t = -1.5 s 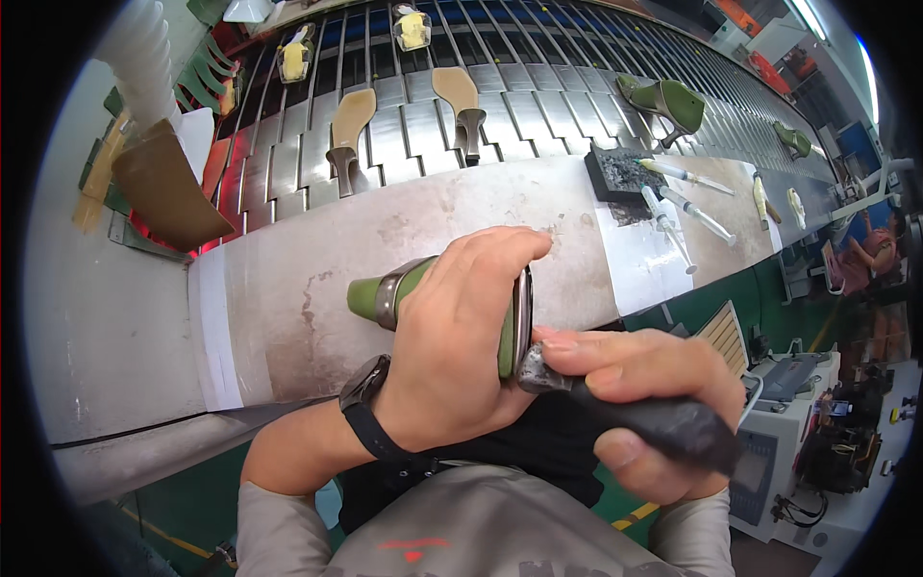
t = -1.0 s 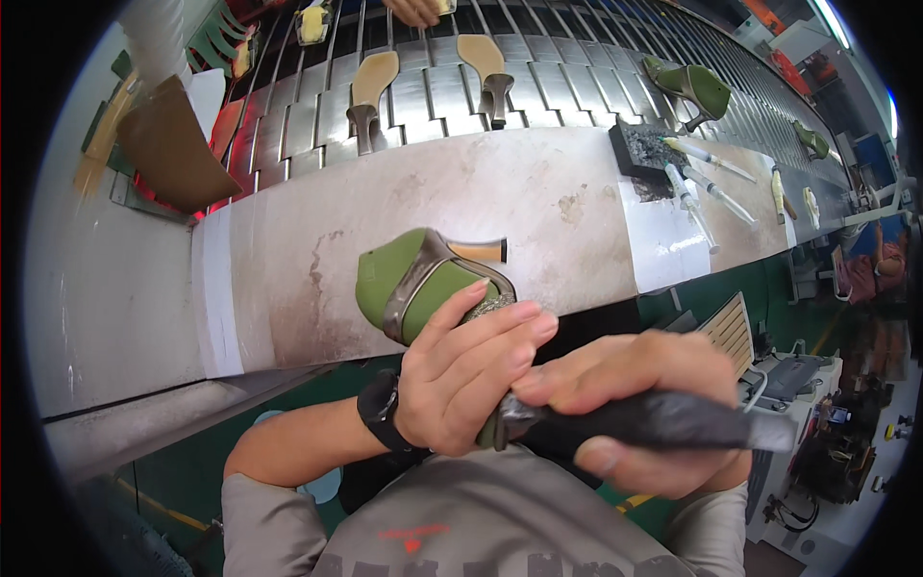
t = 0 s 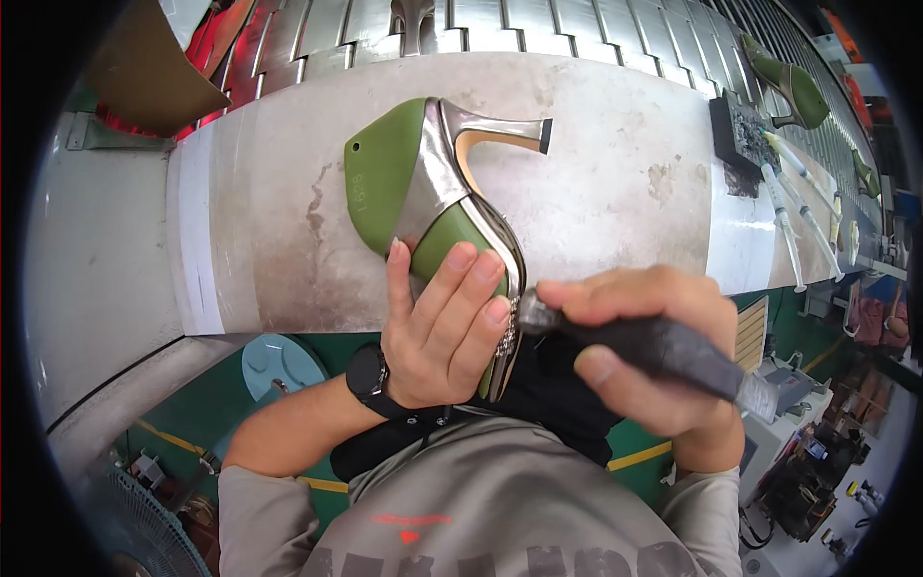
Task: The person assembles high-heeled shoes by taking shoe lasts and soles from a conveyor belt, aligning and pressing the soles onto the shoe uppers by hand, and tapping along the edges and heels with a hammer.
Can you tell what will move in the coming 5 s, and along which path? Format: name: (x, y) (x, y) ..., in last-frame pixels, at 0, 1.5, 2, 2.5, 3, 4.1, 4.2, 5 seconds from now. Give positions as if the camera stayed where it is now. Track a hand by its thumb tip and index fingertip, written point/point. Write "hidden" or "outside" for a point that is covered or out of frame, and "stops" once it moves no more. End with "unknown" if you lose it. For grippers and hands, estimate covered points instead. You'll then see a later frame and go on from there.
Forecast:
metallic high-heeled sandal on green last: (440, 224) (459, 213) (451, 212) (450, 231) (460, 206) (444, 193) (442, 195) (416, 254)
black cobbler's hammer: (642, 346) (658, 310) (654, 340) (625, 190) (618, 185) (625, 179) (624, 182) (664, 163)
left hand: (497, 318)/(504, 292) (523, 313)/(507, 270) (511, 340)/(514, 306) (532, 343)/(510, 320) (476, 265)/(458, 109) (453, 215)/(447, 115) (451, 216)/(446, 116) (398, 170)/(397, 95)
right hand: (578, 350)/(580, 303) (686, 315)/(675, 271) (694, 298)/(659, 285) (600, 94)/(583, 124) (658, 72)/(615, 101) (569, 40)/(566, 90) (564, 41)/(564, 91) (597, 412)/(578, 407)

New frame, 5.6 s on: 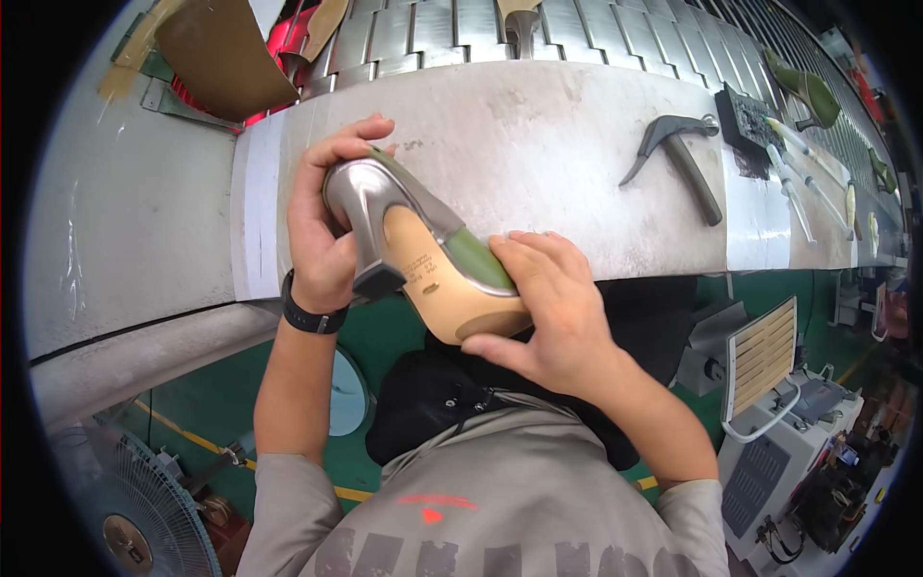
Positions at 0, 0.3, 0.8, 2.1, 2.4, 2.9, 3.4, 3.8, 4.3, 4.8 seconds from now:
metallic high-heeled sandal on green last: (425, 252) (408, 249) (409, 247) (571, 354) (572, 233) outside (675, 14) stops
black cobbler's hammer: (675, 149) (675, 149) (675, 149) (675, 149) (675, 149) (664, 129) (687, 134) stops
green last with rhinestone-strap upper: hidden hidden hidden outside outside outside outside outside outside (377, 59)
tan sole with metallic heel: (519, 17) (519, 17) (519, 17) (519, 17) (519, 17) (519, 17) outside outside (624, 4) (714, 38)
left hand: (390, 219)/(363, 138) (373, 244)/(345, 153) (369, 234)/(327, 150) (585, 298)/(571, 213) (559, 247)/(592, 198) outside (522, 16)/(494, 1) outside outside (356, 139)/(309, 61)
right hand: (477, 340)/(497, 235) (452, 346)/(477, 241) (457, 334)/(479, 226) (582, 398)/(529, 344) (627, 242)/(591, 268) (636, 169)/(664, 139) (671, 117)/(685, 82) (586, 65)/(585, 49) (581, 47)/(583, 60) (564, 109)/(596, 73)

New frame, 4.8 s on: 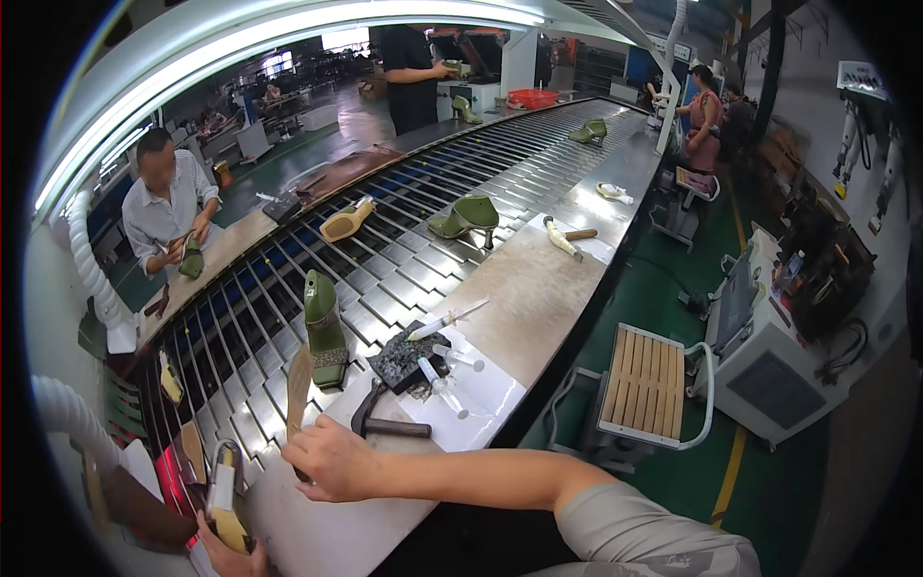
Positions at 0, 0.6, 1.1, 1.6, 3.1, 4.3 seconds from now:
green last with rhinestone-strap upper: (225, 498) (291, 548) (296, 542) (224, 574) outside outside
tan sole with metallic heel: (298, 404) (322, 461) (336, 467) (447, 554) outside outside
left hand: (252, 538)/(198, 508) outside (370, 574)/(363, 557) (225, 546)/(221, 513) outside/(259, 550) outside/(251, 575)
right hand: (306, 482)/(297, 456) (299, 490)/(331, 504) (348, 500)/(348, 484) (441, 556)/(432, 559) outside outside

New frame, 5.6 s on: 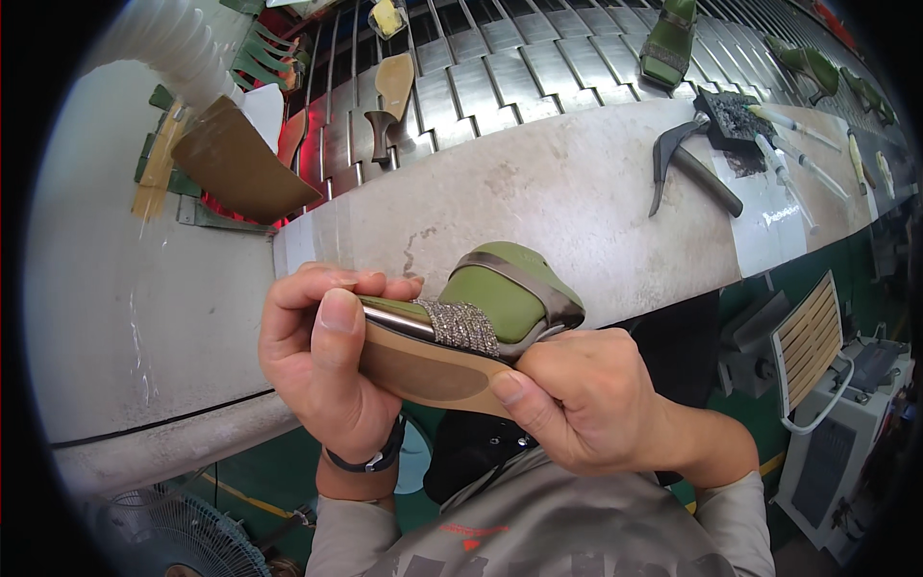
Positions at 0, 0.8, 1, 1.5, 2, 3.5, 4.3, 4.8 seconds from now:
green last with rhinestone-strap upper: (469, 310) (447, 318) (522, 357) (508, 267) (459, 272) (485, 283) (472, 282) (474, 287)
tan sole with metallic heel: (440, 375) (445, 372) (538, 411) (523, 265) (488, 277) (518, 278) (505, 272) (507, 274)
left hand: (328, 297)/(339, 275) (385, 281)/(285, 190) (520, 309)/(451, 121) (387, 159)/(460, 162) (382, 159)/(483, 178) (464, 150)/(500, 166) (408, 149)/(494, 165) (430, 145)/(494, 166)
right hand: (491, 379)/(540, 395) (507, 386)/(545, 388) (534, 376)/(555, 217) (632, 320)/(614, 293) (474, 246)/(455, 205) (509, 243)/(532, 235) (474, 230)/(533, 240) (470, 243)/(518, 235)

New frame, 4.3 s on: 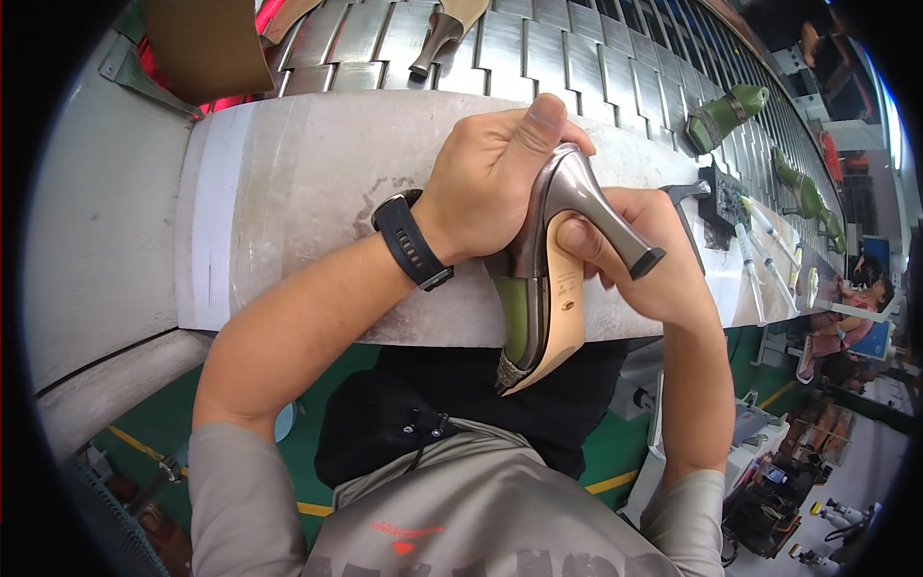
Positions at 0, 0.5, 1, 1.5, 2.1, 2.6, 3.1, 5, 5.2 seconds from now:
green last with rhinestone-strap upper: (522, 274) (521, 280) (514, 283) (515, 284) (509, 286) (512, 284) (517, 288) (556, 231) (535, 221)
tan sole with metallic heel: (564, 277) (564, 279) (556, 286) (558, 280) (555, 282) (553, 277) (557, 283) (608, 237) (599, 228)
left hand: (553, 94)/(583, 156) (578, 108)/(582, 157) (570, 111)/(578, 154) (582, 128)/(577, 151) (580, 128)/(572, 144) (576, 128)/(571, 147) (590, 136)/(579, 152) (508, 256)/(496, 199) (570, 137)/(559, 169)
right hand: (548, 218)/(583, 249) (535, 229)/(562, 235) (546, 233)/(561, 246) (545, 277)/(578, 278) (528, 250)/(579, 279) (557, 283)/(555, 235) (527, 299)/(535, 248) (708, 276)/(643, 274) (707, 283)/(625, 324)

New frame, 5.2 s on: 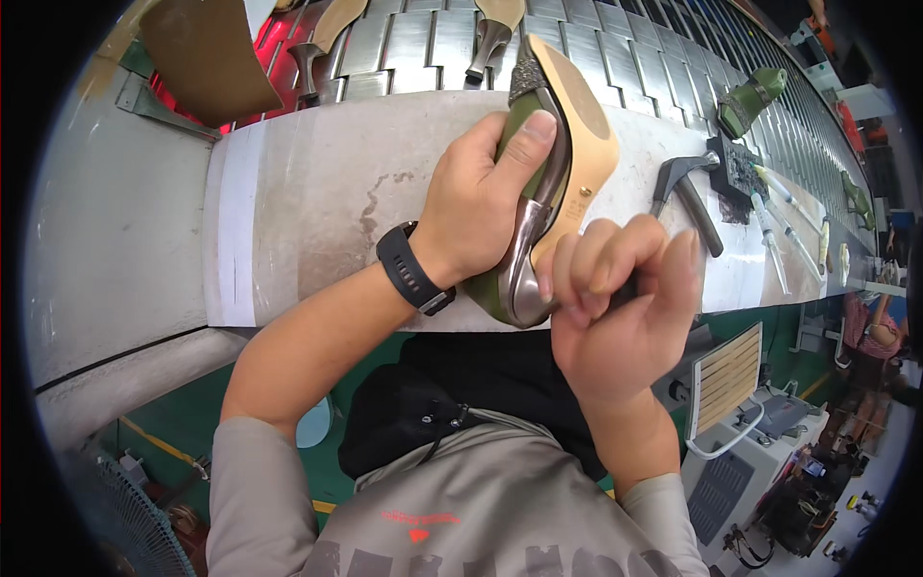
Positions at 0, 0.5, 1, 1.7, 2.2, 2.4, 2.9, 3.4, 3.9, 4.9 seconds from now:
black cobbler's hammer: (684, 185) (684, 185) (684, 185) (684, 185) (684, 185) (684, 185) (684, 185) (669, 179) (699, 229) (692, 198)
green last with rhinestone-strap upper: (525, 195) (526, 177) (525, 216) (551, 209) (559, 217) (562, 214) (552, 208) (529, 213) (540, 206) (549, 207)
tan sole with metallic heel: (580, 190) (572, 180) (578, 226) (593, 234) (599, 247) (601, 245) (600, 230) (560, 246) (563, 243) (585, 222)
left hand: (542, 109)/(546, 145) (540, 116)/(539, 154) (538, 142)/(547, 183) (606, 212)/(530, 177) (609, 212)/(558, 181) (617, 218)/(552, 181) (614, 215)/(557, 170) (578, 202)/(576, 135) (578, 212)/(567, 149) (570, 243)/(567, 153)
right hand: (696, 231)/(611, 280) (653, 235)/(605, 300) (582, 247)/(563, 223) (543, 258)/(535, 244) (558, 301)/(535, 251) (545, 300)/(535, 260) (549, 245)/(533, 254) (684, 212)/(683, 169) (688, 192)/(667, 174) (659, 159)/(645, 144)

